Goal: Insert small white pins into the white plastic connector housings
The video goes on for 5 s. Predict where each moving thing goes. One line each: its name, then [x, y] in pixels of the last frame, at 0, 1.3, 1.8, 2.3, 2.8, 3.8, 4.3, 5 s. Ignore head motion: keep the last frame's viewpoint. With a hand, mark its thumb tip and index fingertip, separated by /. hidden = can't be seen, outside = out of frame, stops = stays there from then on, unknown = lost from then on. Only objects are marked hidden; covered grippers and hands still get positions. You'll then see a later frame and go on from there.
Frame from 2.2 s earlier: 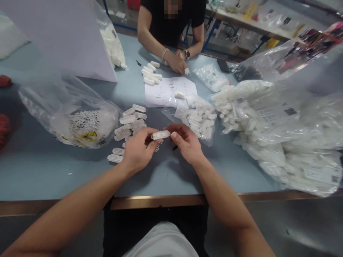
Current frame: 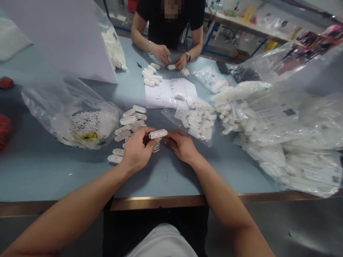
white plastic connector housing: [158, 134] [160, 143] [162, 139] [167, 140] [165, 140] [170, 157] stops
thin black pen-like tool: hidden hidden hidden hidden [176, 148] [190, 135] [182, 147] [178, 150]
left hand: [158, 137]/[153, 132] [161, 146]/[160, 143] [161, 143]/[158, 141] [168, 146]/[164, 139] [164, 141]/[161, 138] [168, 160]/[166, 155] stops
right hand: [168, 138]/[162, 138] [167, 145]/[158, 140] [166, 146]/[164, 129] [170, 139]/[168, 136] [178, 145]/[175, 141] [185, 134]/[180, 136] [172, 149]/[173, 151] [169, 152]/[170, 155]

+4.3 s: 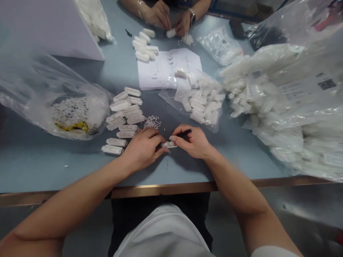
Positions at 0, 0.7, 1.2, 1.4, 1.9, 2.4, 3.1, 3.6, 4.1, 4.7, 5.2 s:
thin black pen-like tool: [182, 134] [178, 138] [180, 136] [180, 137] [175, 140] [180, 137] [178, 139] [179, 139] [178, 139] [181, 135] [178, 139]

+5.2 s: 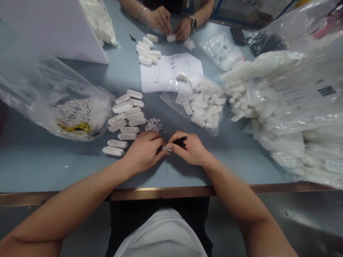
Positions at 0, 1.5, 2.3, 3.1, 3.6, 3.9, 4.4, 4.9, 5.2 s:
thin black pen-like tool: [178, 141] [182, 139] [182, 139] [183, 138] [181, 140] [184, 138] [184, 138] [183, 139] [185, 137]
right hand: [167, 145]/[169, 147] [172, 143]/[173, 145] [172, 142]/[173, 144] [173, 142]/[174, 144] [172, 143]/[174, 145] [174, 141]/[176, 143] stops

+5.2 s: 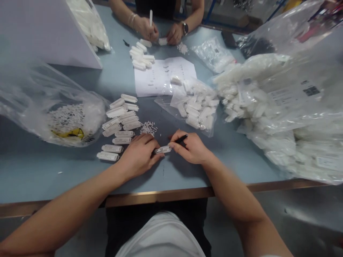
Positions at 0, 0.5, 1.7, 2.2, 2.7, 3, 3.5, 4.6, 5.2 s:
thin black pen-like tool: [180, 139] [180, 139] [178, 142] [180, 138] [178, 140] [177, 140] [177, 141] [178, 141] [173, 144]

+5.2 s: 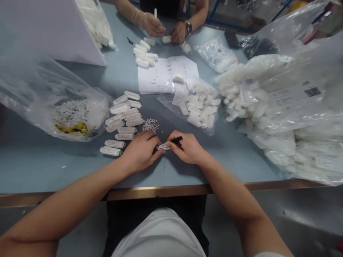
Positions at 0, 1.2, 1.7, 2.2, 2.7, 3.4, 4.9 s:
white plastic connector housing: [163, 147] [163, 147] [164, 146] [164, 147] [165, 147] [128, 111] hidden
thin black pen-like tool: [175, 141] [176, 140] [181, 136] [178, 139] [187, 131] [186, 130] [187, 118]
left hand: [163, 149]/[158, 146] [163, 149]/[158, 146] [163, 149]/[159, 146] [163, 149]/[158, 146] [163, 149]/[158, 146] [129, 116]/[122, 110] [185, 99]/[187, 94]
right hand: [167, 143]/[169, 145] [167, 143]/[168, 145] [171, 139]/[172, 142] [170, 142]/[171, 145] [175, 133]/[177, 136] [176, 130]/[178, 133] [192, 115]/[190, 114]

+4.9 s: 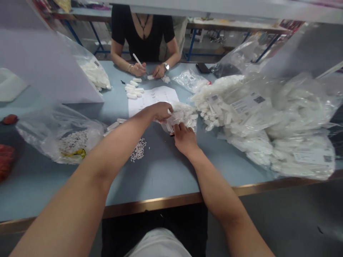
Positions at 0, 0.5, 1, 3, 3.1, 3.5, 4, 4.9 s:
thin black pen-like tool: [173, 134] [180, 132] [176, 137] [180, 132] [181, 131] [183, 129] [185, 125] [174, 131]
handful of white connector housings: hidden hidden hidden hidden hidden [169, 112] [159, 101] [178, 167]
right hand: [175, 131]/[175, 130] [182, 127]/[181, 127] [177, 132]/[175, 129] [181, 130]/[183, 128] [181, 130]/[184, 128] [182, 129]/[185, 127] [185, 125]/[187, 125] [178, 137]/[175, 132]

